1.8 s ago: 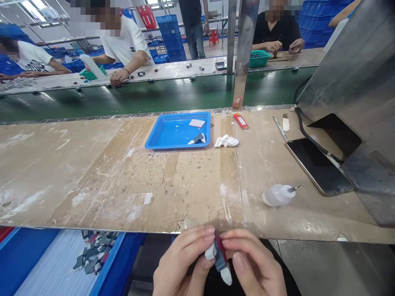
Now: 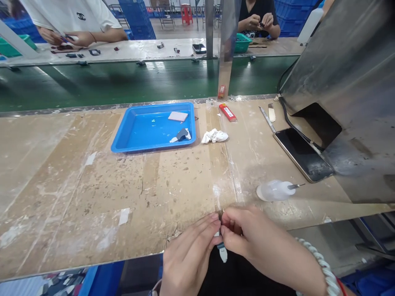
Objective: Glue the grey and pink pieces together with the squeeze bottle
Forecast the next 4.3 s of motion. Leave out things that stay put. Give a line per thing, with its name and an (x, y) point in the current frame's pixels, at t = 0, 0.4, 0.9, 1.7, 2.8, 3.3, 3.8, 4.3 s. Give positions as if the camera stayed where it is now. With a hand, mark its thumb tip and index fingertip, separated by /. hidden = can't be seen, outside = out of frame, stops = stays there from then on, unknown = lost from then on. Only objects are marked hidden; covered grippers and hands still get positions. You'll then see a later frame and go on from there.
grey and pink piece with white ends: (220, 243) (220, 241) (220, 241) (219, 244) (220, 242) (220, 242) (241, 255) (259, 283)
left hand: (213, 236)/(221, 227) (211, 231)/(220, 226) (211, 232)/(217, 225) (208, 233)/(217, 224) (207, 231)/(217, 226) (209, 231)/(218, 225) (224, 245)/(228, 237) (229, 276)/(251, 282)
right hand: (229, 232)/(240, 242) (226, 232)/(233, 240) (227, 233)/(235, 244) (224, 233)/(222, 230) (226, 236)/(229, 246) (225, 233)/(227, 244) (238, 266)/(233, 239) (250, 292)/(239, 264)

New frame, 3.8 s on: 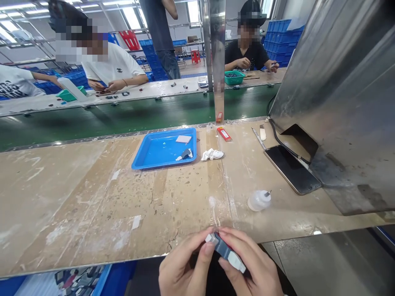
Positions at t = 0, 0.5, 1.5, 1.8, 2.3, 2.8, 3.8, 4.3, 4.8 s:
grey and pink piece with white ends: (224, 250) (235, 271) outside outside outside (226, 270) (238, 251) (241, 253) (242, 257)
left hand: (211, 242)/(214, 234) (212, 264)/(223, 261) outside outside unknown
right hand: (223, 260)/(218, 236) (229, 280)/(222, 257) outside/(219, 287) outside unknown

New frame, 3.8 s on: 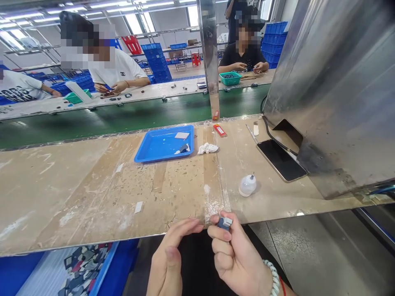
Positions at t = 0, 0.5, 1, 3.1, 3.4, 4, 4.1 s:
grey and pink piece with white ends: (225, 224) (226, 225) (227, 228) (228, 276) (227, 267) (210, 257) (210, 257)
left hand: (169, 250)/(196, 225) (174, 251)/(204, 230) (173, 255)/(202, 234) unknown
right hand: (227, 213)/(219, 222) (231, 214)/(222, 223) (230, 216)/(221, 226) (204, 289)/(204, 261) (215, 287)/(206, 261) (220, 237)/(201, 240) (219, 235)/(202, 243)

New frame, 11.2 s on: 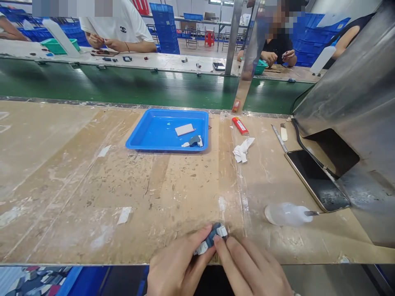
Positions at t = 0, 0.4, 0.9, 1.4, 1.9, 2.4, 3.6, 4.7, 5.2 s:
left hand: (210, 245)/(211, 230) (209, 247)/(212, 235) (208, 247)/(210, 235) (210, 242)/(209, 231) (207, 247)/(209, 235) (206, 249)/(209, 236) (213, 247)/(212, 241) (214, 248)/(213, 239) (212, 243)/(214, 225)
right hand: (233, 252)/(216, 242) (228, 258)/(218, 249) (227, 251)/(214, 242) unknown

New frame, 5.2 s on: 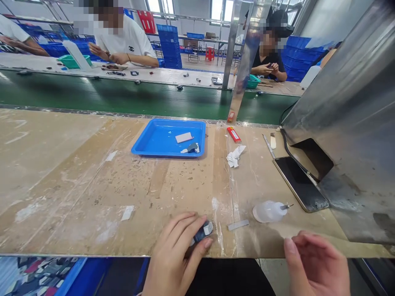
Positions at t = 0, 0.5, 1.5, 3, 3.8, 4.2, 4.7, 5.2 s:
grey and pink piece with white ends: (202, 233) (199, 226) (206, 226) (196, 234) (213, 233) (215, 234) stops
translucent squeeze bottle with needle tip: (269, 212) (270, 211) (302, 225) (294, 226) (293, 219) (287, 218) (286, 220) (288, 222)
left hand: (204, 236)/(207, 221) (198, 233)/(201, 222) (207, 230)/(221, 217) (199, 235)/(200, 222) (219, 228)/(221, 218) (228, 227)/(219, 222) (230, 225)/(212, 241) (228, 224)/(212, 245)

